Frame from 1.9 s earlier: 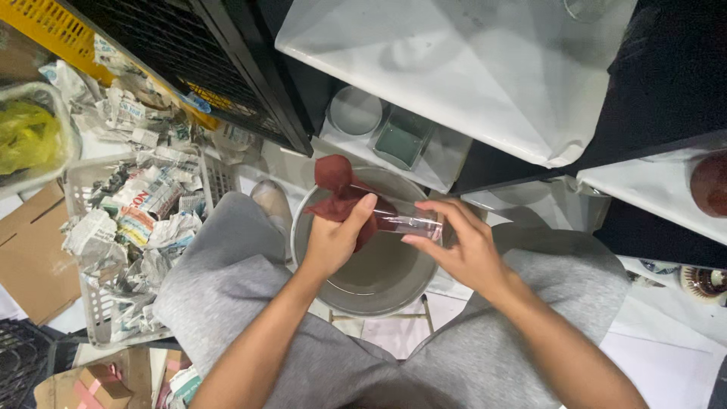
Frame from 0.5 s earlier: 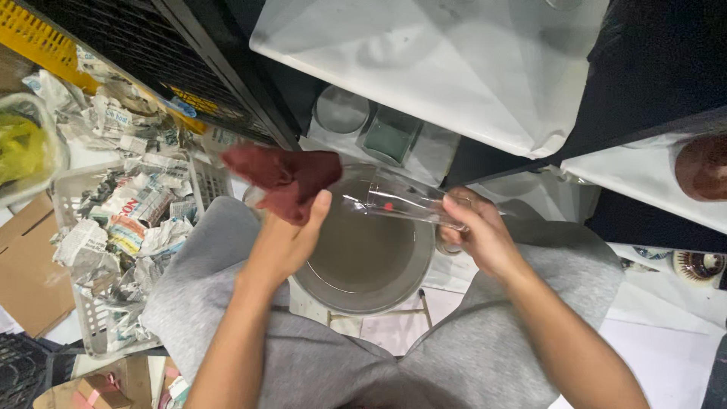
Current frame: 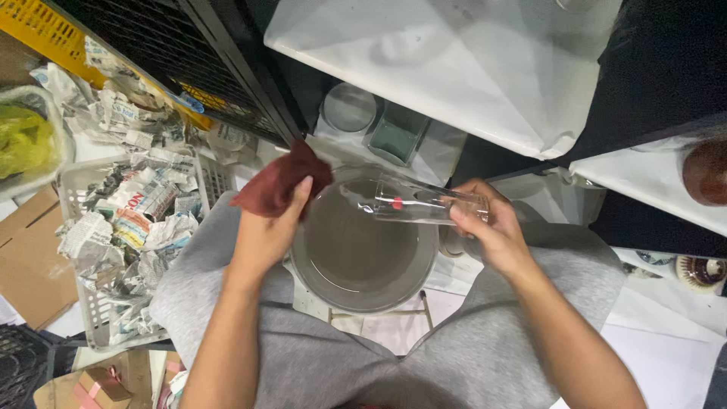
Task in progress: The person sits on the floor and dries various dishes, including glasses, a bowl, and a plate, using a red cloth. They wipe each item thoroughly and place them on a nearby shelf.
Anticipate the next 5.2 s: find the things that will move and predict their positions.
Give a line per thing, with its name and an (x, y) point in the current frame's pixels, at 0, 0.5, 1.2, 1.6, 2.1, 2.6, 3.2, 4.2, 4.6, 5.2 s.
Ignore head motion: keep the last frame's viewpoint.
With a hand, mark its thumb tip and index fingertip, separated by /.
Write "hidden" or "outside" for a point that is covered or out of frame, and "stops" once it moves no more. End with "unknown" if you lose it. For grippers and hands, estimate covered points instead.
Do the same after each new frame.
red cloth: (282, 184) (360, 221) (365, 213) (356, 209) (394, 271) (376, 194) (329, 182) (232, 145) (226, 152) (202, 171)
tall clear glass with red sticker: (429, 204) (404, 220) (402, 225) (409, 216) (437, 222) outside outside stops
left hand: (310, 186)/(306, 170) (388, 280)/(384, 192) (393, 243)/(385, 187) (379, 199)/(384, 199) (381, 182)/(403, 198) (392, 181)/(402, 183) (357, 183)/(357, 164) (200, 183)/(200, 139) (242, 189)/(246, 152) (251, 182)/(224, 167)
right hand: (452, 211)/(449, 201) (421, 245)/(422, 208) (423, 217)/(416, 236) (420, 234)/(431, 200) (409, 245)/(446, 191) outside (471, 52)/outside (339, 137)/(333, 144) (286, 190)/(286, 162) (253, 208)/(251, 190)

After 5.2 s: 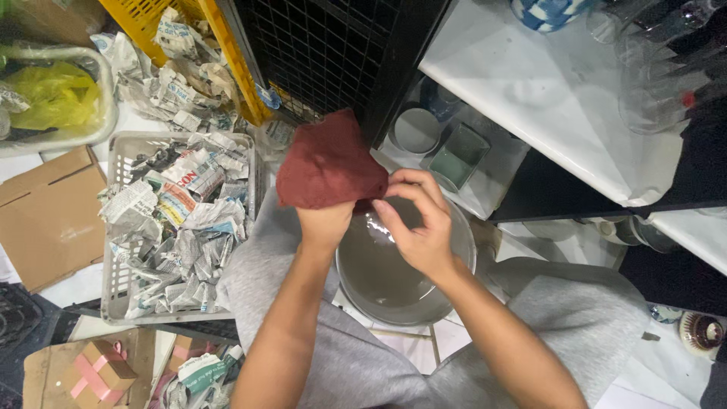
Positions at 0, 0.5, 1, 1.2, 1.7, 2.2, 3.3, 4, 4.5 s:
red cloth: (329, 165) (315, 158) (317, 165) (319, 161) (392, 186) (354, 178) (385, 184) (428, 194) (429, 194)
small round white dish: (417, 130) (417, 130) (417, 130) (417, 130) (417, 130) (417, 130) (447, 169) (456, 215) (456, 216)
left hand: (358, 182)/(340, 165) (308, 151)/(316, 130) (281, 147)/(314, 134) (285, 146)/(319, 131) (365, 174)/(397, 168) (331, 151)/(370, 130) (379, 177)/(401, 167) (449, 197)/(450, 191) (452, 201)/(452, 198)
right hand: (376, 205)/(385, 190) (623, 314)/(626, 274) outside/(725, 335) outside (673, 313)/(654, 285) (495, 184)/(477, 178) (462, 189)/(456, 202) (484, 220)/(480, 213) (478, 224)/(477, 222)

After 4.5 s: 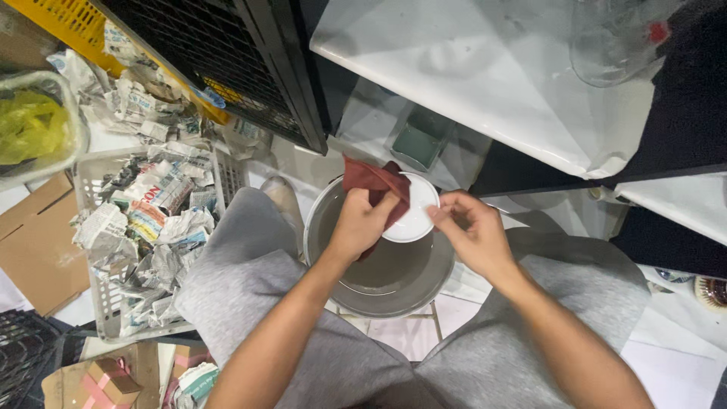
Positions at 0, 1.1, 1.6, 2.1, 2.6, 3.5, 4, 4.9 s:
red cloth: (377, 187) (382, 197) (375, 191) (386, 207) (394, 219) (388, 207) (381, 205) (379, 215)
small round white dish: (407, 208) (413, 208) (411, 211) (425, 211) (422, 216) (424, 213) (421, 206) (420, 220)
left hand: (401, 192)/(404, 187) (395, 204)/(401, 201) (391, 194)/(387, 197) (399, 212)/(402, 201) (403, 217)/(405, 202) (397, 205)/(385, 216) (390, 196)/(383, 200) (392, 209)/(393, 202)
right hand: (432, 214)/(433, 210) (432, 210)/(430, 204) (434, 209)/(434, 201) (445, 201)/(444, 190) (439, 208)/(438, 196) (445, 204)/(446, 189) (450, 206)/(452, 172) (445, 214)/(435, 190)

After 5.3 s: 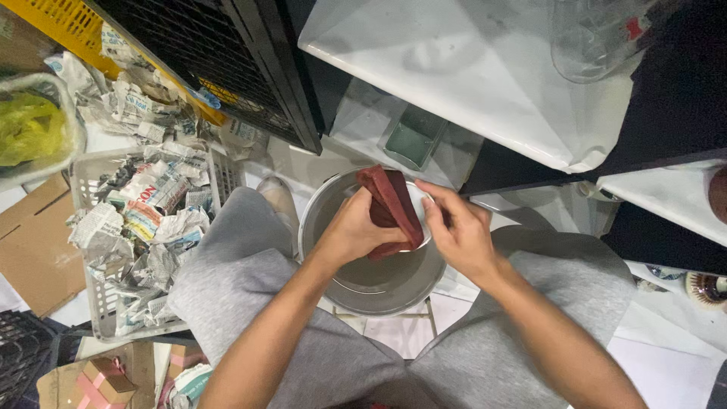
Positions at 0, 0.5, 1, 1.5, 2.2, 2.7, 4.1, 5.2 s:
red cloth: (392, 207) (391, 208) (382, 215) (382, 220) (375, 196) (374, 204) (365, 197) (389, 217)
small round white dish: (409, 216) (418, 215) (414, 200) (417, 233) (408, 195) (407, 199) (393, 188) (406, 205)
left hand: (411, 231)/(393, 199) (406, 230)/(403, 186) (391, 200)/(387, 197) (398, 206)/(391, 207) (388, 185)/(384, 188) (391, 193)/(388, 189) (367, 182)/(364, 174) (384, 203)/(382, 197)
right hand: (427, 203)/(422, 183) (437, 200)/(432, 181) (439, 191)/(439, 172) (428, 208)/(412, 193) (429, 185)/(422, 167) (433, 186)/(423, 168) (461, 184)/(443, 175) (405, 233)/(405, 203)

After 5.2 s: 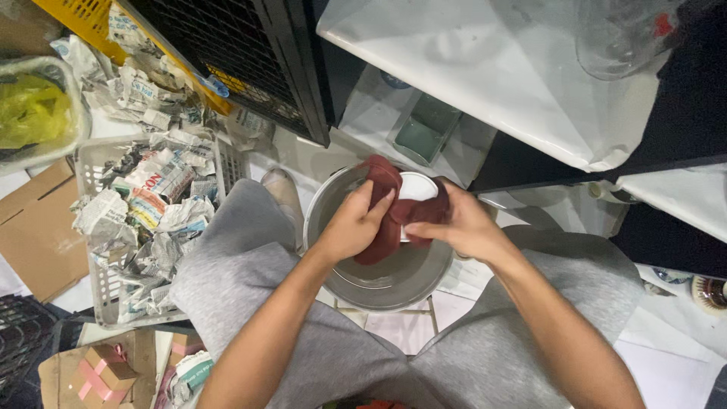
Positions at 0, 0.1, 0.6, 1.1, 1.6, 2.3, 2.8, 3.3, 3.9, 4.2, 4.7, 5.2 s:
red cloth: (395, 211) (400, 213) (404, 212) (403, 213) (386, 187) (352, 186) (348, 154) (366, 167) (358, 162) (349, 163) (351, 162) (314, 180)
small round white dish: (412, 199) (417, 197) (416, 199) (405, 184) (408, 190) (491, 130) outside hidden hidden hidden hidden hidden
left hand: (390, 197)/(388, 191) (394, 207)/(396, 189) (401, 197)/(393, 181) (391, 192)/(394, 195) (398, 195)/(390, 172) (308, 151)/(346, 140) (296, 156)/(335, 127) (318, 166)/(354, 138) (313, 176)/(359, 132) (318, 190)/(357, 150) (356, 244)/(376, 171) (340, 155)/(340, 161)
right hand: (411, 227)/(411, 197) (410, 222)/(417, 186) (424, 221)/(415, 190) (426, 194)/(424, 187) (451, 211)/(455, 165) (534, 146)/(522, 143) (565, 41)/(537, 47) outside outside (500, 49)/(481, 71) (375, 198)/(393, 159) (331, 278)/(333, 262)

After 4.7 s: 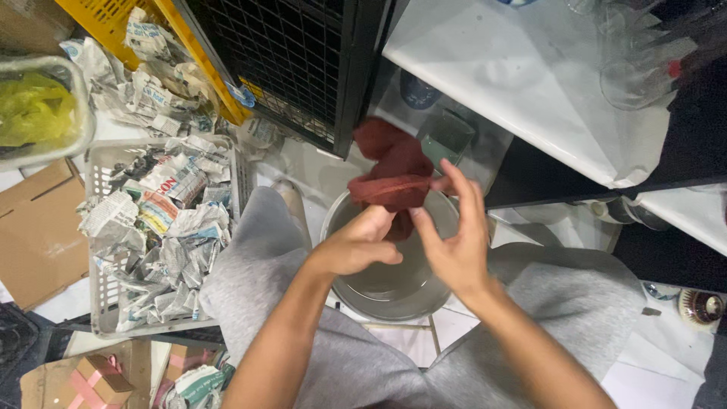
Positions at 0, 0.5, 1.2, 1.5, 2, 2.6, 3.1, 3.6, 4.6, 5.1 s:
red cloth: (393, 176) (361, 191) (335, 192) (337, 191) (351, 201) (402, 231) (417, 241) (413, 235) (436, 215) (441, 217)
small slender clear glass: hidden hidden hidden hidden hidden (441, 207) (440, 226) (446, 214) (470, 194) (467, 198)
left hand: (393, 255)/(415, 186) (385, 169)/(384, 174) (356, 169)/(361, 136) (365, 188)/(360, 153) (386, 190)/(385, 173) (434, 200)/(438, 214) (454, 217)/(474, 228) (447, 236)/(456, 222) (449, 199)/(470, 181) (465, 213)/(480, 190)
right hand: (414, 211)/(435, 176) (373, 287)/(378, 271) (453, 81)/(461, 72) (451, 68)/(458, 60) (444, 82)/(459, 71) (456, 195)/(451, 178) (451, 237)/(437, 227) (477, 224)/(471, 205) (471, 221)/(488, 178) (471, 216)/(475, 190)

